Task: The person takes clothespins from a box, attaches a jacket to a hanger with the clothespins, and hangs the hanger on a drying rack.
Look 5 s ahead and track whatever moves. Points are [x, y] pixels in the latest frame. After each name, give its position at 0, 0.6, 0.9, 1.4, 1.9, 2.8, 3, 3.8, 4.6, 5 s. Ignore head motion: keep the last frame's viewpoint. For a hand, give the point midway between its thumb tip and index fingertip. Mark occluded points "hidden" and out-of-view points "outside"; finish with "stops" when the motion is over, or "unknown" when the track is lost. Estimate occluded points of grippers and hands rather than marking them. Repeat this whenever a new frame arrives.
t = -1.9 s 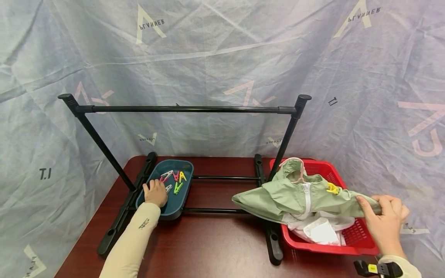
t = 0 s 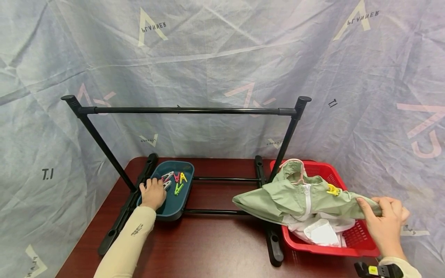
white clothespin: [168, 185] [167, 181] [167, 179] [169, 177] [174, 176] [181, 175] [183, 175] [190, 177] [198, 177] [202, 179]
left hand: [162, 188] [162, 184] [163, 183] [165, 182] [172, 180] [179, 178] [181, 178] [188, 178] [195, 179] [199, 179]

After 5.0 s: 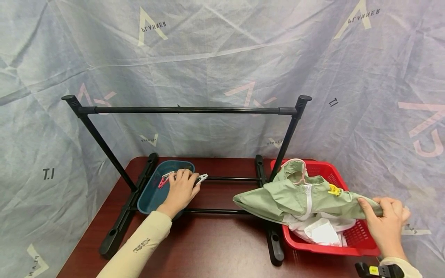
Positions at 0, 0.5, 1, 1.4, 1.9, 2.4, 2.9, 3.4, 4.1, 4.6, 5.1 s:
white clothespin: [202, 178] [207, 179] [210, 181] [214, 183] [218, 187] [223, 188] [226, 189] [227, 191] [230, 193] [232, 194] [234, 194]
left hand: [199, 179] [203, 181] [207, 183] [209, 185] [214, 188] [217, 190] [221, 190] [223, 191] [226, 193] [228, 194] [230, 193]

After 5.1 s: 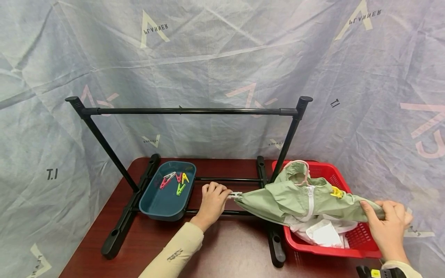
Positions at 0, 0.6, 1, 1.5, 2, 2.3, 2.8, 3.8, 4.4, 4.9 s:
white clothespin: [236, 195] [238, 194] [239, 194] [242, 195] [246, 194] stops
left hand: [232, 194] [234, 194] [235, 194] [238, 194] [243, 193] [245, 194] [247, 194] [248, 195] [248, 194] [243, 193]

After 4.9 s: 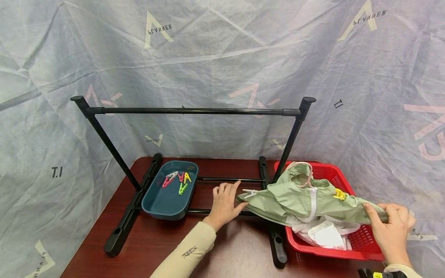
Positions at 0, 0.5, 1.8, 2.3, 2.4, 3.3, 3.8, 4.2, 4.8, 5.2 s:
right hand: [372, 210] [372, 210] [374, 209] [376, 207] [377, 207] stops

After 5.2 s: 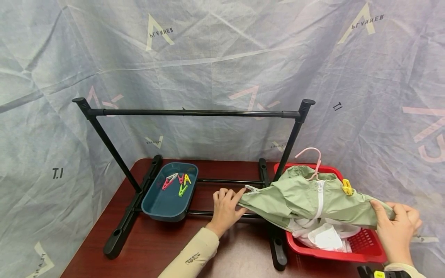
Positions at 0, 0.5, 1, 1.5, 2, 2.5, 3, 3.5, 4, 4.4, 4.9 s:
white clothespin: [252, 190] [252, 190] [252, 190] [250, 191] [249, 191] [247, 191] [244, 192] stops
green jacket on a pink hanger: [316, 198] [315, 197] [315, 196] [314, 195] [313, 195] [311, 194] [308, 193] stops
left hand: [248, 199] [248, 199] [248, 201] [247, 204] [247, 206] [246, 205] [243, 206] [243, 209] [241, 214] [243, 211] [248, 214]
right hand: [379, 207] [379, 203] [380, 199] [379, 194] [377, 190] [373, 188] [369, 182] [365, 179] stops

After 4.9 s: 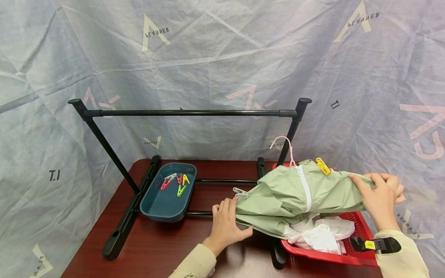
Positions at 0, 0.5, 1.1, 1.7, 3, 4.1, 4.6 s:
white clothespin: [241, 193] [241, 193] [241, 192] [240, 192] [240, 197] [237, 201] [236, 203]
left hand: [247, 213] [249, 214] [248, 211] [249, 211] [251, 215] [249, 222] [249, 223]

